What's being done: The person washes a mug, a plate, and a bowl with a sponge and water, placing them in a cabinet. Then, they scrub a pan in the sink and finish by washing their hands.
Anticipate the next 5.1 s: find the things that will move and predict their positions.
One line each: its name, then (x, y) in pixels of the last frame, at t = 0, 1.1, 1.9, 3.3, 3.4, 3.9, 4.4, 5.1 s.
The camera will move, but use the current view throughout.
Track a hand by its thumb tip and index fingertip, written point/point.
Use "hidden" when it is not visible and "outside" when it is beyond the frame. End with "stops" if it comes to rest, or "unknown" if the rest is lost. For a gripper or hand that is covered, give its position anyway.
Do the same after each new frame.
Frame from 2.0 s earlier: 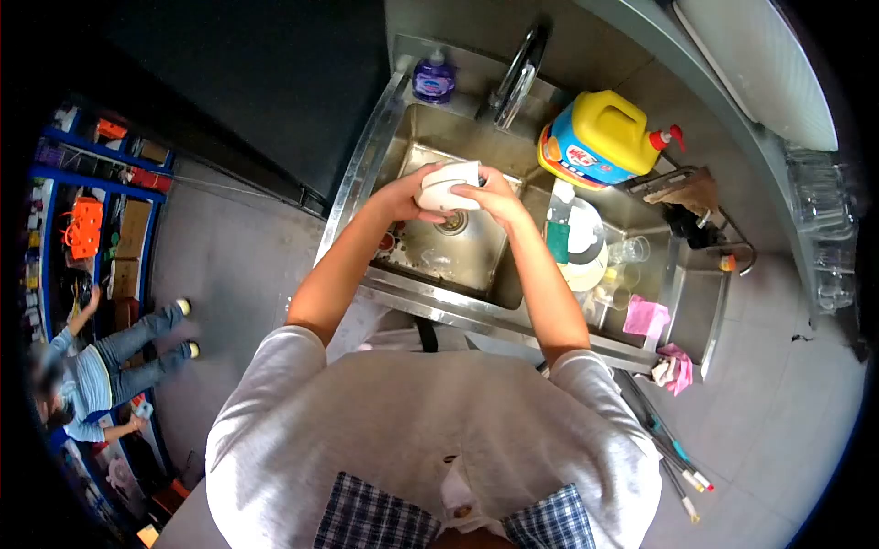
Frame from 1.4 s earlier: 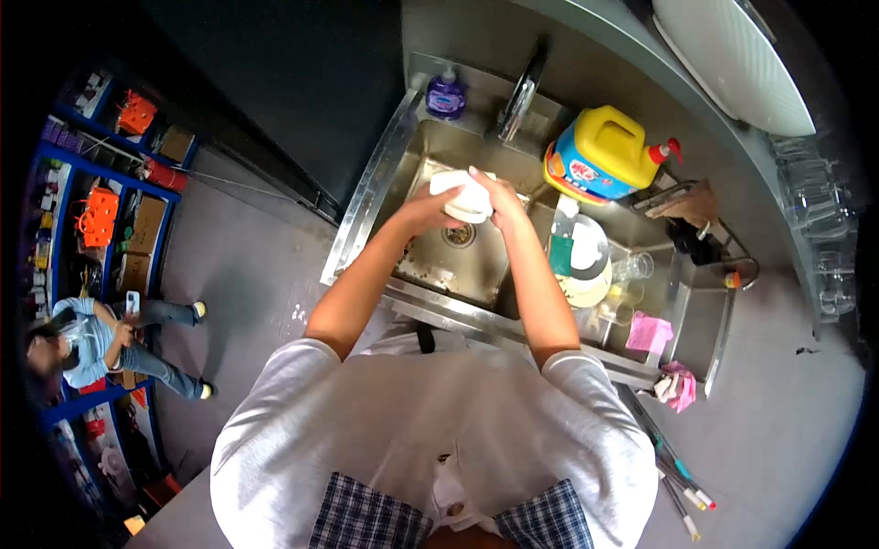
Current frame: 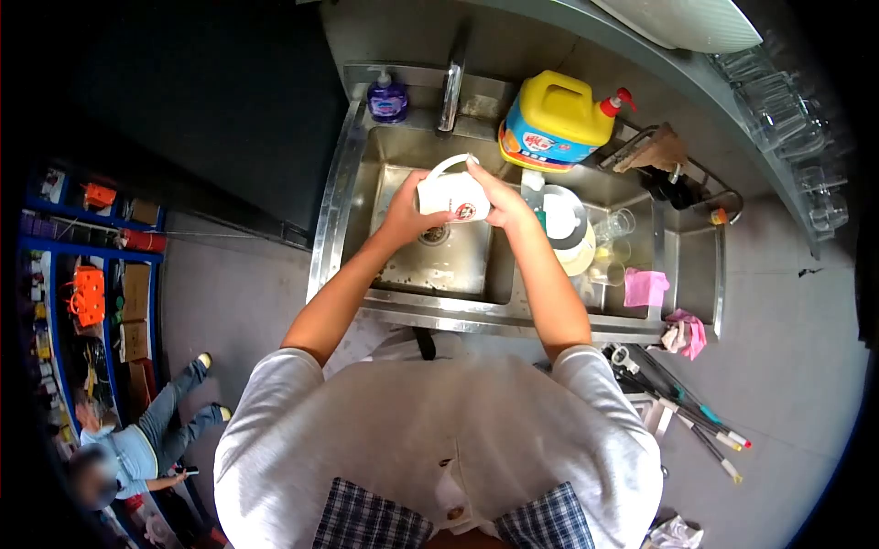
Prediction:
white ceramic mug: (452, 194) (452, 193) (444, 185) (431, 203) (431, 202) (408, 203) (408, 185) (438, 191)
chrome faucet handle: (446, 121) (446, 121) (446, 121) (446, 121) (446, 121) (446, 121) (435, 139) (444, 123)
left hand: (453, 214)/(438, 178) (441, 195)/(434, 159) (428, 156)/(421, 154) (416, 182)/(414, 159) (411, 179)/(418, 166) (377, 194)/(401, 186) (391, 181)/(400, 174) (445, 196)/(443, 179)
right hand: (468, 162)/(453, 176) (453, 181)/(436, 176) (443, 178)/(435, 170) (442, 190)/(425, 178) (448, 202)/(435, 189) (467, 220)/(472, 211) (427, 143)/(426, 139) (441, 173)/(444, 169)

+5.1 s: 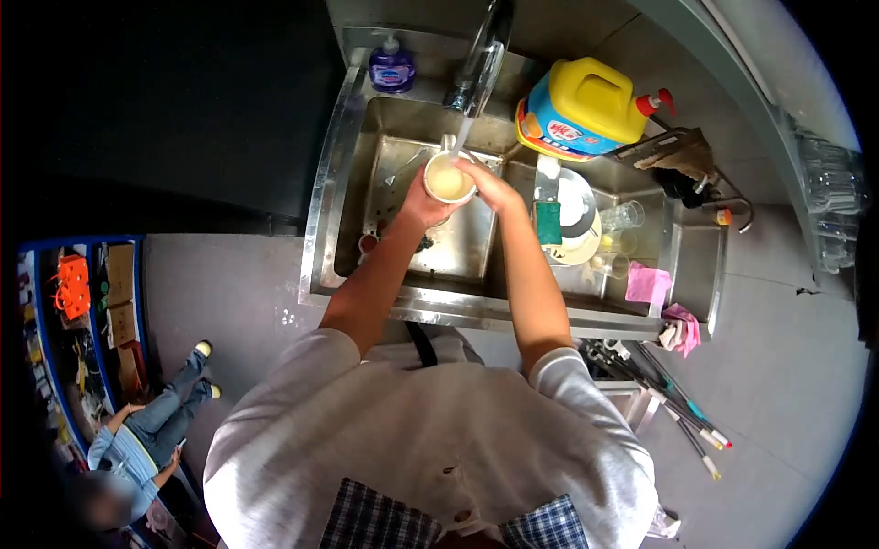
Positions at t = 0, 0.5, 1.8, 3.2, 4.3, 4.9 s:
left hand: (458, 185)/(455, 165) (449, 179)/(451, 165) (441, 174)/(445, 155) (449, 190)/(436, 174) (438, 144)/(455, 154) (426, 159)/(425, 148)
right hand: (455, 161)/(456, 152) (460, 160)/(483, 149) (464, 167)/(457, 162) (469, 165)/(440, 164) (474, 200)/(470, 216) (465, 185)/(471, 206)

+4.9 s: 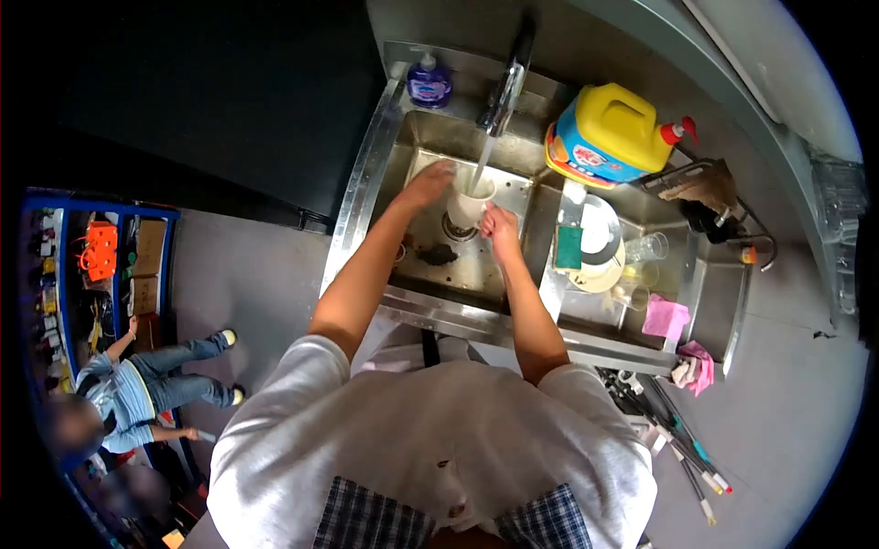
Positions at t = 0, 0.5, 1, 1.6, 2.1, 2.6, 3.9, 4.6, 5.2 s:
white ceramic mug: (470, 198) (468, 207) (455, 207) (470, 203) (461, 201) (520, 203) (444, 214) (439, 207) (467, 225)
green and yellow sponge: (567, 247) (567, 247) (567, 247) (567, 247) (567, 247) (567, 247) hidden (570, 237) (496, 222)
left hand: (453, 173)/(454, 163) (444, 201)/(444, 194) (435, 205)/(433, 200) (460, 220)/(466, 212) (442, 214)/(448, 210) (447, 197)/(456, 204) (433, 223)/(422, 188) (429, 219)/(417, 182) (460, 226)/(459, 213)
right hand: (489, 202)/(493, 223) (486, 209)/(488, 229) (470, 210)/(473, 226) (482, 204)/(487, 216) (477, 204)/(479, 216) (479, 205)/(488, 201) (489, 117)/(493, 114) (561, 250)/(599, 232) (505, 253)/(505, 229)

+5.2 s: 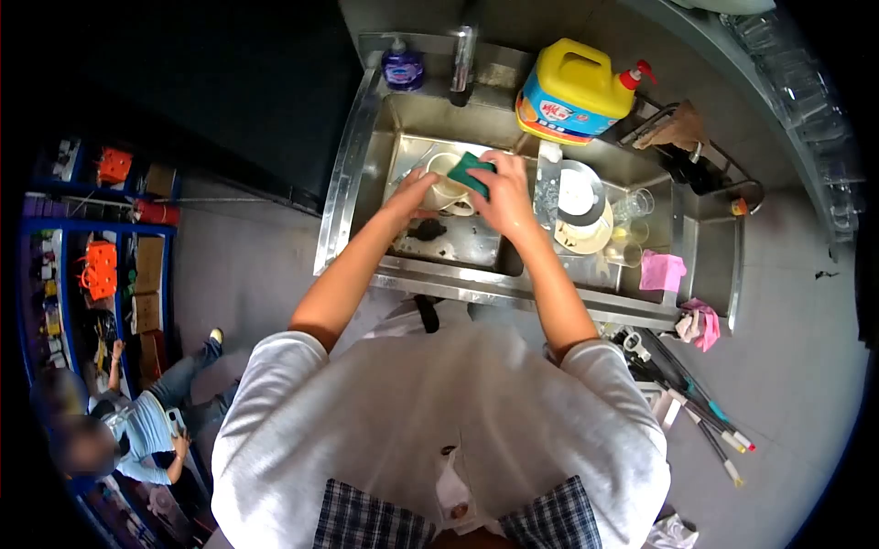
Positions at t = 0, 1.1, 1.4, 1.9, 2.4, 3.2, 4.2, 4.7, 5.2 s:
white ceramic mug: (445, 180) (428, 145) (443, 173) (452, 181) (444, 182) (462, 165) (451, 161) (479, 169) (461, 171)
green and yellow sponge: (471, 173) (481, 188) (460, 177) hidden hidden hidden (493, 179) hidden hidden
left hand: (438, 178)/(437, 171) (437, 169)/(420, 118) (445, 170)/(430, 149) (451, 172)/(436, 155) (426, 151)/(435, 157) (439, 138)/(458, 155) (447, 154)/(443, 138) (475, 183)/(472, 143) (461, 196)/(448, 152)
right hand: (480, 193)/(477, 169) (502, 210)/(500, 186) (478, 206)/(468, 185) (451, 208)/(452, 199) (435, 205)/(426, 176) (455, 188)/(448, 162) (502, 147)/(478, 149) (512, 147)/(494, 149) (484, 129)/(476, 151)

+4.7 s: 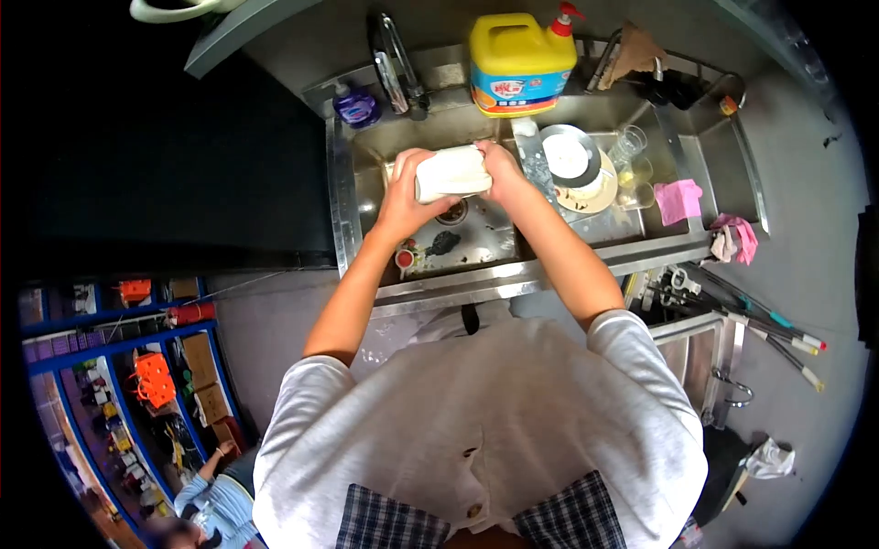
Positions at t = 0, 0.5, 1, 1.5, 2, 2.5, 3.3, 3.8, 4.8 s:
white ceramic mug: (452, 174) (438, 183) (439, 196) (427, 181) (405, 191) (399, 173) (409, 162) stops
green and yellow sponge: hidden hidden hidden (485, 134) (530, 169) stops
left hand: (449, 190)/(432, 155) (445, 206)/(417, 171) (449, 194)/(433, 175) (444, 207)/(412, 164) (431, 216)/(386, 174) (422, 191)/(378, 159) (429, 176)/(394, 143) (435, 176)/(391, 147) (403, 168)/(403, 159)
right hand: (477, 141)/(462, 149) (444, 135)/(447, 158) (416, 144)/(431, 159) (497, 99)/(500, 104) (522, 179)/(525, 169) (412, 106)/(407, 96) (408, 154)/(410, 156) (436, 146)/(433, 159) (418, 160)/(418, 158)

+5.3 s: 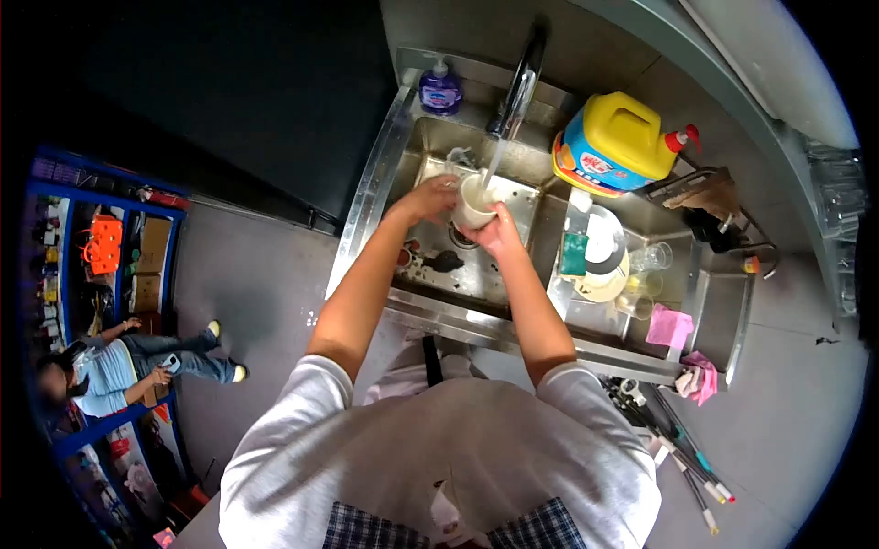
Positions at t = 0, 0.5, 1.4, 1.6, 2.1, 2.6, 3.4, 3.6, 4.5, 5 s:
white ceramic mug: (475, 200) (479, 201) (482, 187) (476, 187) (482, 186) (490, 186) (481, 204) (492, 208) (473, 185) (449, 187)
left hand: (462, 198)/(459, 181) (471, 204)/(476, 194) (486, 185)/(493, 174) (472, 180)/(489, 172) (467, 167)/(471, 171) (498, 217)/(479, 157) (479, 214)/(498, 179) (482, 197)/(490, 180) (464, 187)/(459, 166) (463, 210)/(469, 177)
right hand: (489, 201)/(476, 194) (483, 211)/(504, 198) (481, 198)/(500, 158) (467, 191)/(494, 150) (502, 166)/(500, 167) (502, 183)/(478, 175) (512, 184)/(508, 199) (518, 190)/(512, 200) (500, 151)/(501, 161) (481, 171)/(475, 172)

